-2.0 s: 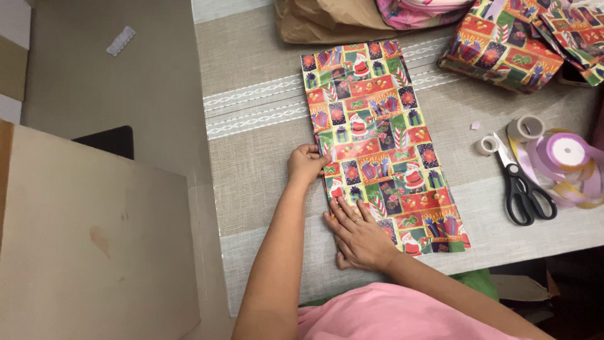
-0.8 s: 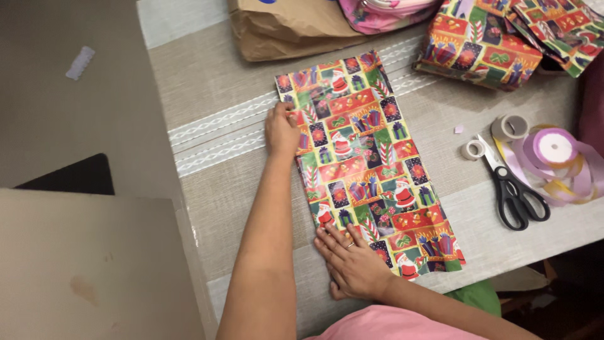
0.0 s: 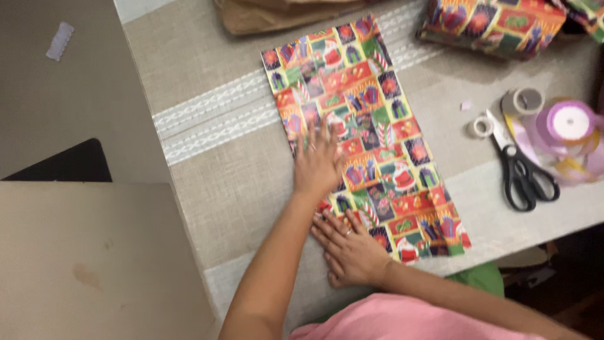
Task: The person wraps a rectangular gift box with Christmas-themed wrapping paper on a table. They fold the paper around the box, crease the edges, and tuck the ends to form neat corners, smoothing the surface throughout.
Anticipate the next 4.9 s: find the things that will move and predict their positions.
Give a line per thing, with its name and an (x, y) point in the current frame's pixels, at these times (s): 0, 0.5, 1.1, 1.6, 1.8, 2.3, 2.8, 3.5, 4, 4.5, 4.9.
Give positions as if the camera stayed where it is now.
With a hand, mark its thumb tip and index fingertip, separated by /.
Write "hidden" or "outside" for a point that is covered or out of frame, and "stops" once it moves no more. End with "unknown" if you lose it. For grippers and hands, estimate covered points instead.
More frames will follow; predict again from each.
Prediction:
folded Christmas wrapping paper sheet: (361, 146) (359, 141) (347, 142) (360, 151) (358, 154) (345, 145) (344, 161) (337, 155) stops
left hand: (347, 152)/(334, 122) (306, 71)/(284, 46) (304, 74)/(280, 50) (295, 72)/(268, 56) (303, 98)/(281, 79) (317, 166)/(297, 143) (354, 206)/(340, 181) stops
right hand: (330, 263)/(315, 227) (347, 290)/(329, 276) (299, 180)/(286, 151) (324, 270)/(309, 236) (321, 279)/(304, 239) (326, 279)/(304, 250) (453, 195)/(439, 190) (414, 212)/(423, 201) (418, 207)/(425, 199) (398, 194)/(414, 174) (407, 185)/(409, 181)

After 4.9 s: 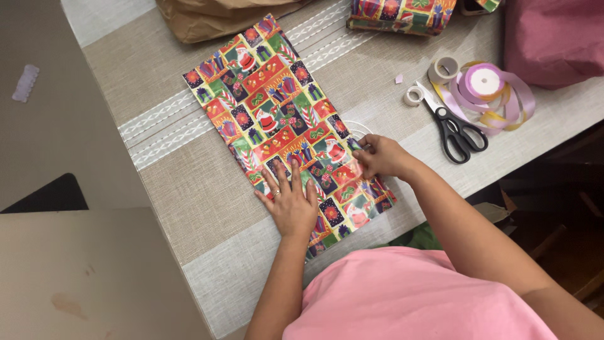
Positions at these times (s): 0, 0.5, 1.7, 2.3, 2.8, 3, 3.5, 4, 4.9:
left hand: (310, 183)/(293, 161) (310, 183)/(294, 161) (310, 184)/(295, 161) (310, 183)/(294, 160) (311, 183)/(295, 160) (311, 182)/(296, 160) (312, 183)/(296, 160) (312, 182)/(298, 160) (291, 235)/(285, 233)
right hand: (355, 155)/(359, 153) (336, 142)/(345, 146) (335, 140)/(345, 142) (359, 171)/(363, 173) (368, 184)/(371, 181) (370, 183)/(371, 183) (376, 194)/(377, 197) stops

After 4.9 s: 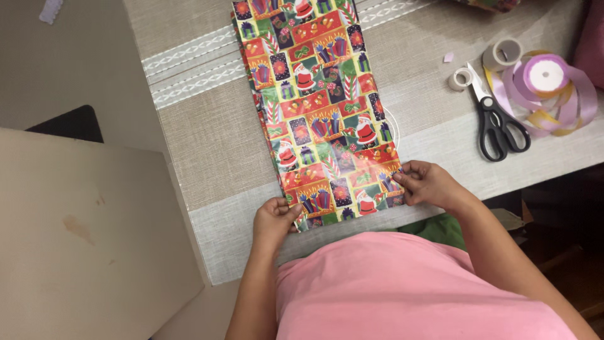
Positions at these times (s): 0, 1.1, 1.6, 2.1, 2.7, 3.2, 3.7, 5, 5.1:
left hand: (300, 206)/(295, 203) (304, 204)/(296, 202) (388, 157)/(386, 129) (383, 159)/(380, 128) (384, 160)/(379, 127) (385, 161)/(378, 128) (385, 162)/(379, 128) (382, 171)/(383, 144) (382, 172)/(381, 145)
right hand: (396, 177)/(396, 181) (396, 176)/(400, 180) (395, 176)/(400, 183) (393, 172)/(389, 179) (398, 173)/(398, 167) (398, 172)/(401, 166) (398, 174)/(395, 165) stops

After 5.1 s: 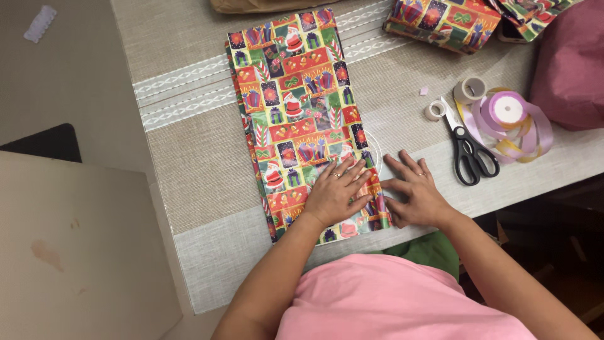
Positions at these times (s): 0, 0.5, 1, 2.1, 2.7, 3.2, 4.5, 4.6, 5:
folded Christmas wrapping paper sheet: (307, 126) (308, 128) (305, 128) (301, 124) (303, 127) (301, 132) (309, 135) (309, 135) (314, 139)
left hand: (370, 198)/(369, 172) (371, 205)/(365, 168) (373, 201)/(368, 167) (384, 217)/(362, 162) (385, 223)/(360, 161) (386, 223)/(358, 162) (259, 129)/(245, 111) (258, 129)/(243, 109) (285, 83)/(267, 59)
right hand: (390, 206)/(380, 186) (393, 212)/(385, 196) (386, 207)/(379, 187) (391, 225)/(372, 186) (372, 160)/(358, 137) (344, 114)/(334, 85) (346, 101)/(342, 70) (347, 100)/(343, 70) (320, 78)/(316, 48)

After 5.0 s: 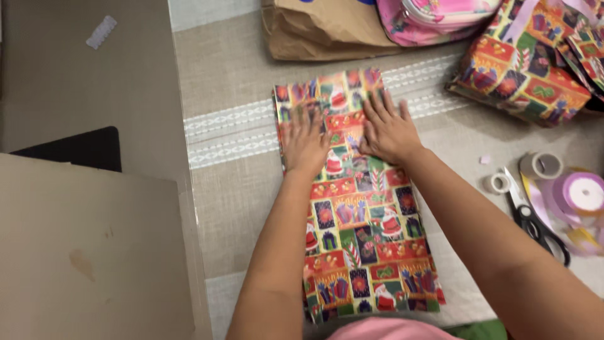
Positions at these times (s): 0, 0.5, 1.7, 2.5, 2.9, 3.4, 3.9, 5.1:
folded Christmas wrapping paper sheet: (353, 187) (343, 172) (349, 185) (349, 184) (352, 182) (350, 188) (350, 191) (378, 223)
left hand: (331, 130)/(316, 105) (302, 120)/(265, 102) (340, 242)/(328, 214) (340, 244)/(328, 215) (341, 243)/(331, 214) (340, 243)/(329, 215) (299, 288)/(295, 271) (282, 273)/(275, 253)
right hand: (366, 127)/(366, 98) (379, 111)/(396, 80) (411, 243)/(411, 243) (415, 254)/(414, 254) (418, 253)/(415, 257) (406, 234)/(412, 218) (439, 258)/(435, 239) (334, 285)/(312, 248)

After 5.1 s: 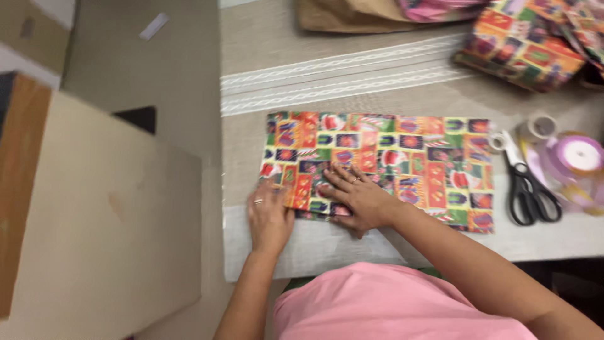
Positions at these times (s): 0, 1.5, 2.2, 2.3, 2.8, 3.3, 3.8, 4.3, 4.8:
left hand: (289, 209)/(285, 187) (251, 192)/(260, 191) (270, 192)/(270, 191) (269, 193)/(270, 190) (269, 193)/(259, 188) (256, 188)/(250, 186) (259, 191)/(245, 186) (257, 198)/(256, 189) (311, 190)/(301, 166)
right hand: (334, 220)/(318, 186) (361, 179)/(358, 153) (348, 203)/(341, 170) (348, 205)/(341, 171) (336, 206)/(326, 173) (325, 213)/(312, 183) (324, 220)/(304, 196) (327, 227)/(305, 208) (329, 226)/(313, 209)

